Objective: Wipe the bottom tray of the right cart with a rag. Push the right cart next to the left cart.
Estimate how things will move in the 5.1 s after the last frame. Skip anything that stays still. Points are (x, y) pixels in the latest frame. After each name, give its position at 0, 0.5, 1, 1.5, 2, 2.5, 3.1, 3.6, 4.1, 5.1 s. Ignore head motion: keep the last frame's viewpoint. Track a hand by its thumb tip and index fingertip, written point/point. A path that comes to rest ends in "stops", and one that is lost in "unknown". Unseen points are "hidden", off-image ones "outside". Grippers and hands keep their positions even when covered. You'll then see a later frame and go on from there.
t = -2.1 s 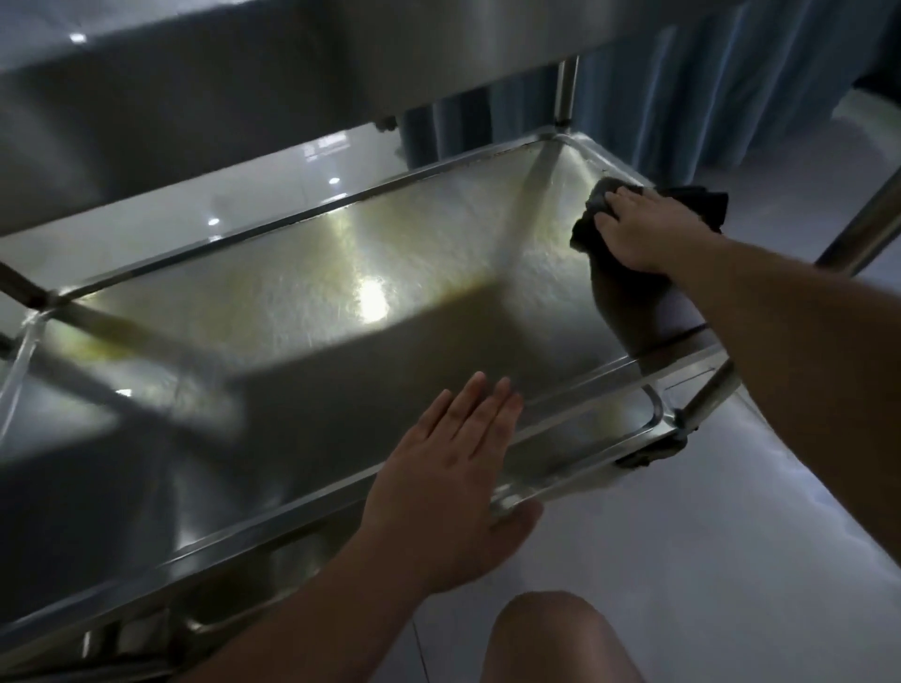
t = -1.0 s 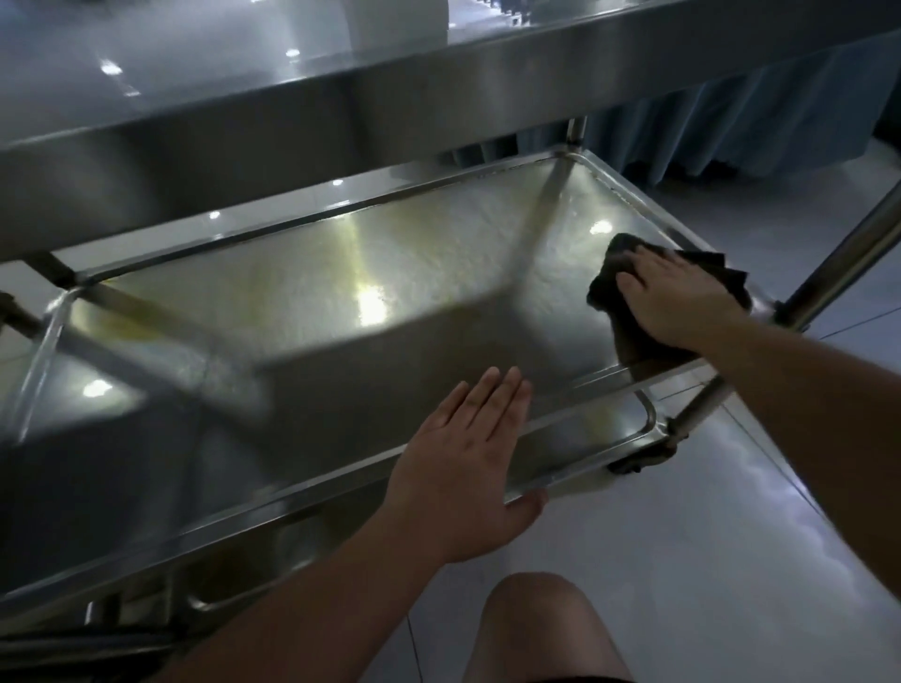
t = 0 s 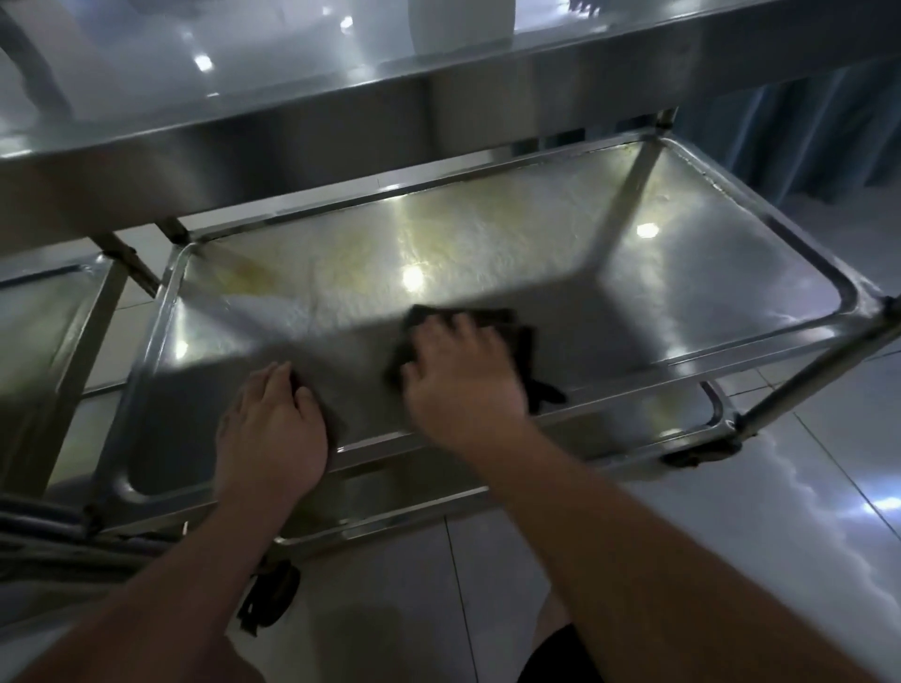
dark cleaning rag: (465, 352) (685, 284) (451, 301) (464, 300) (476, 301) (276, 408) (394, 400) outside hidden hidden
left hand: (297, 394)/(285, 376) (302, 392)/(286, 371) (299, 392)/(286, 370) (295, 381)/(277, 357) (166, 428)/(143, 398) (155, 417)/(141, 400) (190, 420)/(163, 395) (188, 679)/(228, 579) unknown
right hand: (414, 363)/(426, 331) (647, 267)/(656, 255) (417, 322)/(410, 294) (417, 295)/(435, 295) (426, 297)/(446, 277) (232, 448)/(231, 401) (392, 459)/(347, 412) outside unknown

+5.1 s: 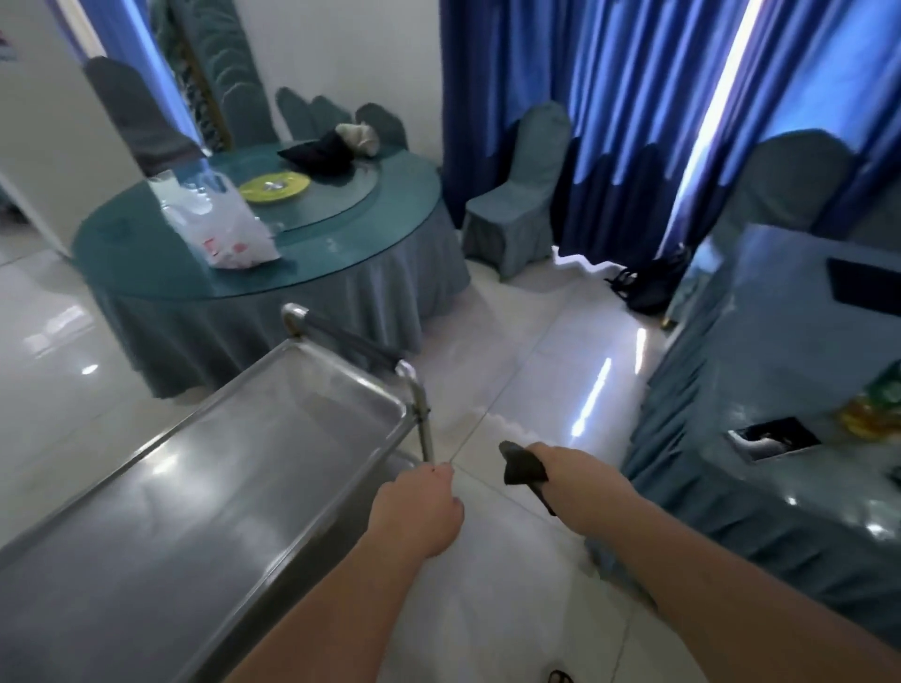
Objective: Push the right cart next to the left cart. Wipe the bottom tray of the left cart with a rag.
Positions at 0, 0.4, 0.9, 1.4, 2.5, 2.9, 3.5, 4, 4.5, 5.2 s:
dark cleaning rag: (524, 466) (623, 371) (580, 290) (491, 234) (247, 262) (198, 326) (261, 369) (271, 396) (240, 365) (210, 364)
left hand: (454, 492)/(448, 476) (566, 373)/(554, 367) (524, 279)/(519, 278) (447, 238)/(441, 242) (236, 287)/(220, 300) (222, 345)/(210, 368) (289, 336)/(299, 355) (291, 349)/(306, 365) (246, 318)/(262, 328) (226, 331)/(237, 338)
right hand: (531, 474)/(526, 469) (635, 378)/(632, 374) (596, 299)/(588, 292) (498, 233)/(496, 235) (258, 255)/(249, 262) (200, 317)/(198, 324) (249, 361)/(254, 374) (256, 391)/(269, 405) (223, 366)/(242, 371) (198, 365)/(213, 368)

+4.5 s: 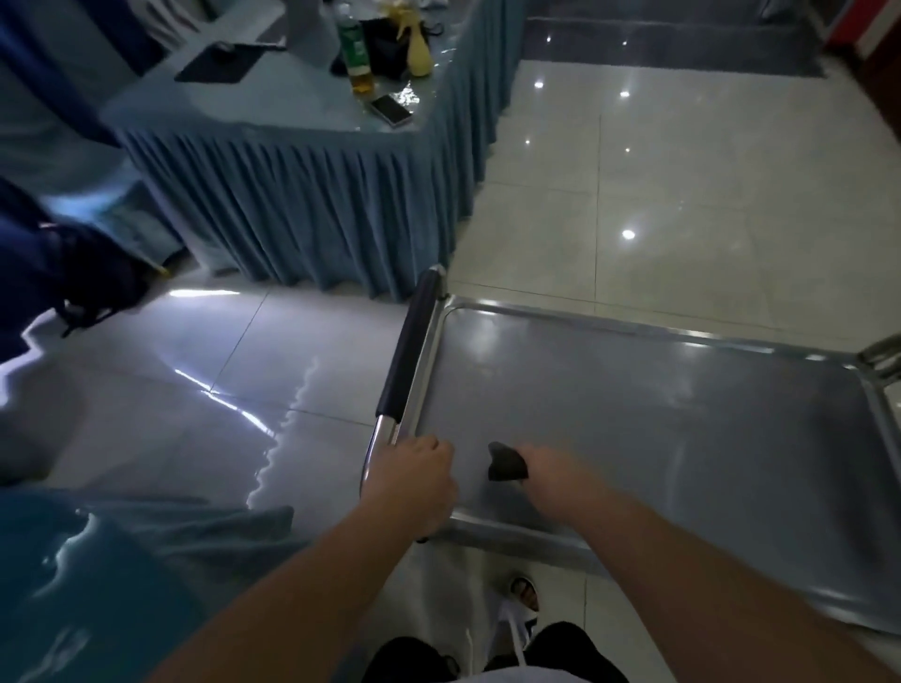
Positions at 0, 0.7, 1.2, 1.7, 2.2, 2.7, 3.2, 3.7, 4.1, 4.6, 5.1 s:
dark cleaning rag: (507, 463) (496, 604) (476, 548) (430, 477) (487, 502) (449, 491) (442, 453) (455, 416) (444, 497) (450, 521) (525, 545)
left hand: (449, 473)/(447, 451) (424, 638)/(420, 622) (414, 575)/(399, 555) (408, 504)/(399, 500) (401, 504)/(400, 510) (400, 504)/(399, 511) (402, 506)/(401, 515) (403, 506)/(402, 514) (403, 507)/(402, 514) (402, 511)/(399, 515) (409, 519)/(395, 521)
right hand: (526, 477)/(511, 461) (510, 619)/(498, 597) (488, 559)/(474, 538) (436, 483)/(427, 470) (469, 510)/(465, 488) (438, 511)/(427, 487) (423, 466)/(417, 444) (436, 421)/(441, 403) (420, 510)/(417, 483) (426, 541)/(424, 515) (500, 560)/(494, 533)

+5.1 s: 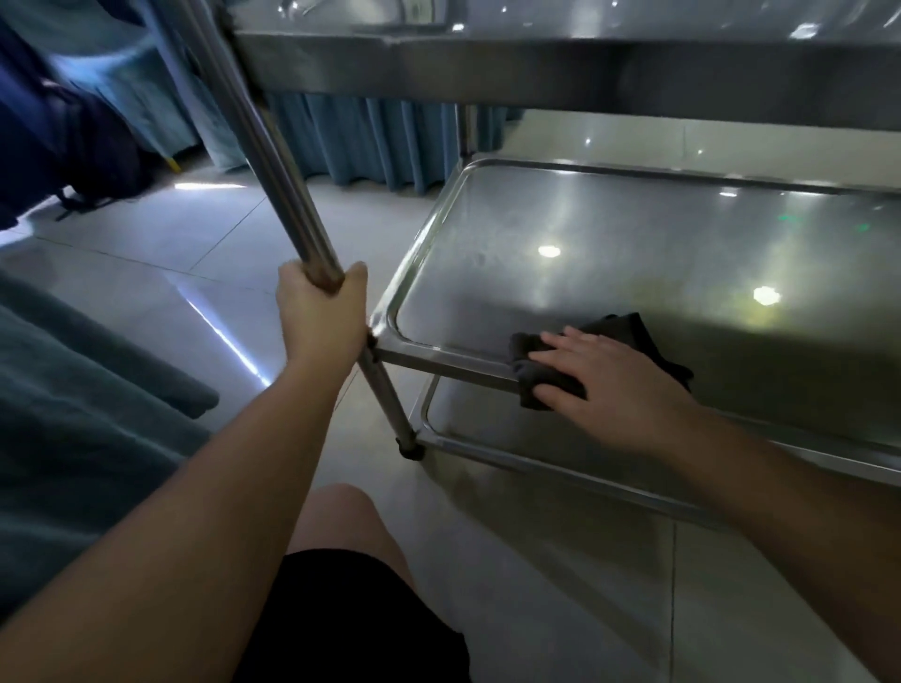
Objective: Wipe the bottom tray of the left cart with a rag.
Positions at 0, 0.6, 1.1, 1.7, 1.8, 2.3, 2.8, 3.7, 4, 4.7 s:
dark cleaning rag: (591, 360) (828, 414) outside outside outside outside outside outside outside (734, 345)
left hand: (355, 264)/(329, 271) (622, 419)/(631, 398) (818, 476)/(793, 405) (876, 506)/(861, 402) (871, 511)/(853, 404) (853, 515)/(818, 409) (850, 515)/(814, 409) (828, 515)/(819, 409) (858, 520)/(832, 407) (570, 321)/(549, 292)
right hand: (536, 384)/(526, 348) (754, 431)/(731, 386) outside outside outside outside outside outside (871, 311)/(854, 301) (705, 350)/(694, 314)

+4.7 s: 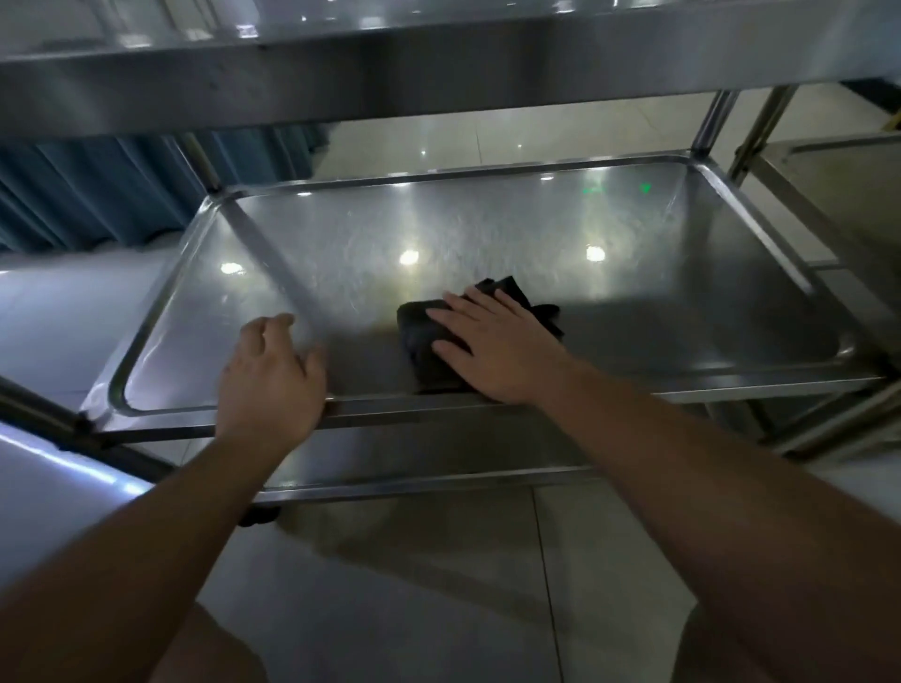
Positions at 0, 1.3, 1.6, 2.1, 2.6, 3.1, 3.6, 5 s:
dark cleaning rag: (467, 328) (434, 239) (336, 326) (369, 349) (623, 329) (802, 319) (633, 372) (383, 438)
left hand: (311, 348)/(289, 322) (296, 353)/(278, 321) (260, 351)/(229, 311) (285, 357)/(288, 353) (399, 337)/(396, 306) (488, 347)/(473, 321) (485, 346)/(474, 317) (331, 474)/(330, 454)
right hand: (439, 341)/(434, 308) (399, 238)/(419, 235) (295, 344)/(297, 312) (325, 365)/(328, 329) (578, 314)/(589, 291) (771, 297)/(789, 286) (595, 422)/(591, 350) (391, 446)/(383, 426)

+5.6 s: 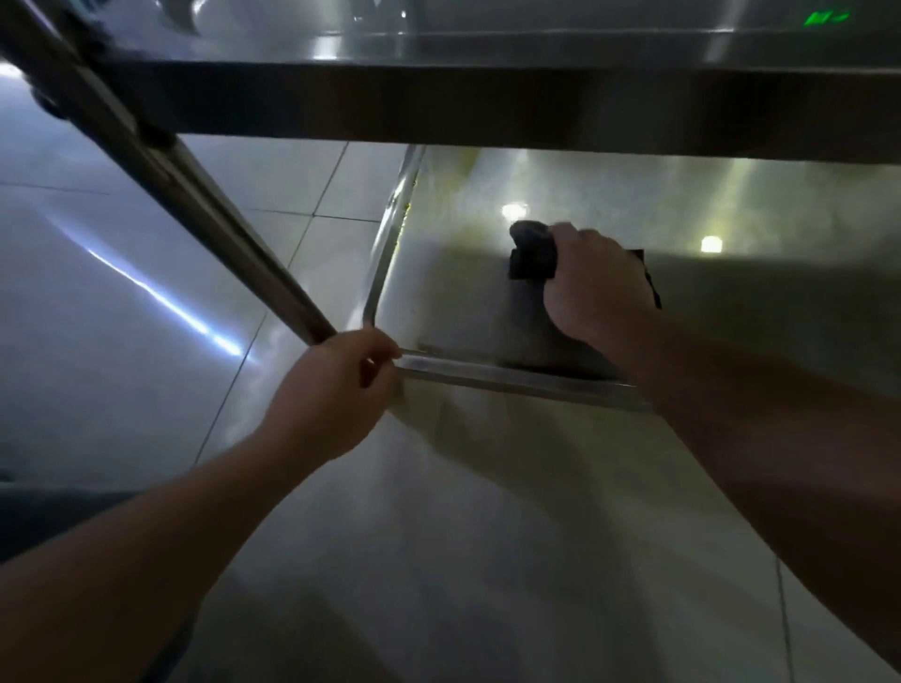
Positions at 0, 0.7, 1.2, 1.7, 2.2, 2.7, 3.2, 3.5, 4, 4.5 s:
dark cleaning rag: (556, 258) (417, 250) (442, 182) (441, 197) (459, 333) (427, 342) (597, 361) (702, 378) outside outside
left hand: (391, 359)/(401, 356) (323, 280)/(320, 307) (327, 291)/(315, 322) (328, 286)/(324, 308) (326, 292)/(323, 311) (320, 289)/(325, 306) (353, 352)/(322, 353) (518, 410)/(511, 400) (752, 457)/(730, 416) (886, 483)/(898, 401)
right hand: (547, 280)/(553, 241) (376, 255)/(384, 225) (403, 185)/(420, 175) (403, 196)/(414, 175) (435, 362)/(417, 331) (386, 365)/(381, 335) (561, 405)/(540, 358) (668, 417)/(635, 369) outside/(865, 393) outside

